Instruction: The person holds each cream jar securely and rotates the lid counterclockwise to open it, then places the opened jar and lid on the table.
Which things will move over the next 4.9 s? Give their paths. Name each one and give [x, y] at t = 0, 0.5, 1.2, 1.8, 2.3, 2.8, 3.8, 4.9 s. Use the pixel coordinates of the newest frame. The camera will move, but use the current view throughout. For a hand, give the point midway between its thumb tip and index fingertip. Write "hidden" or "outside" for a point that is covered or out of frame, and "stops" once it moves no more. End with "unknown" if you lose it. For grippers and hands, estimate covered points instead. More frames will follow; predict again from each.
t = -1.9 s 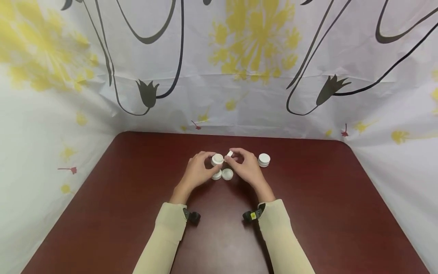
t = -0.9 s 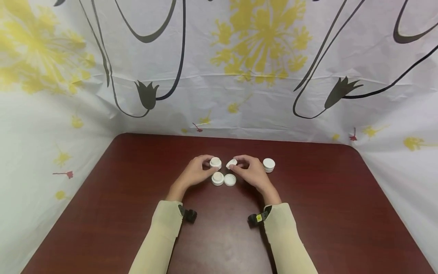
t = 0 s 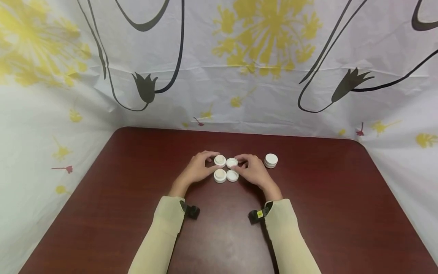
small white cream jar: [271, 163] [271, 163] [271, 163] [269, 162] [248, 161] [235, 160] [231, 160] [227, 159]
round white jar lid: [272, 158] [272, 158] [272, 158] [269, 159] [251, 156] [238, 156] [235, 156] [231, 155]
left hand: [225, 161] [225, 161] [218, 153] [226, 153] [229, 155] [234, 156] [237, 161] [234, 160]
right hand: [237, 164] [239, 159] [274, 151] [269, 157] [252, 156] [239, 156] [236, 157] [234, 155]

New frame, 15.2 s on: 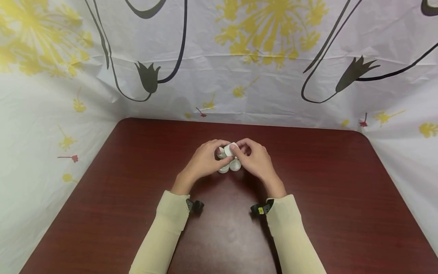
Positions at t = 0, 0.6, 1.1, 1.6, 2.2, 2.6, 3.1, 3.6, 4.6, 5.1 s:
small white cream jar: [229, 151] [228, 151] [229, 151] [229, 151] [228, 150] [229, 151] [229, 151] [228, 150] [221, 166] [226, 182]
round white jar lid: [233, 147] [234, 147] [234, 147] [234, 147] [233, 147] [234, 147] [234, 147] [235, 147] [236, 163] [238, 178]
left hand: [237, 152] [236, 152] [236, 152] [237, 153] [236, 152] [237, 153] [236, 151] [235, 152] [226, 168] [231, 184]
right hand: [237, 147] [238, 147] [237, 145] [236, 146] [237, 146] [236, 146] [236, 147] [236, 144] [239, 162] [242, 180]

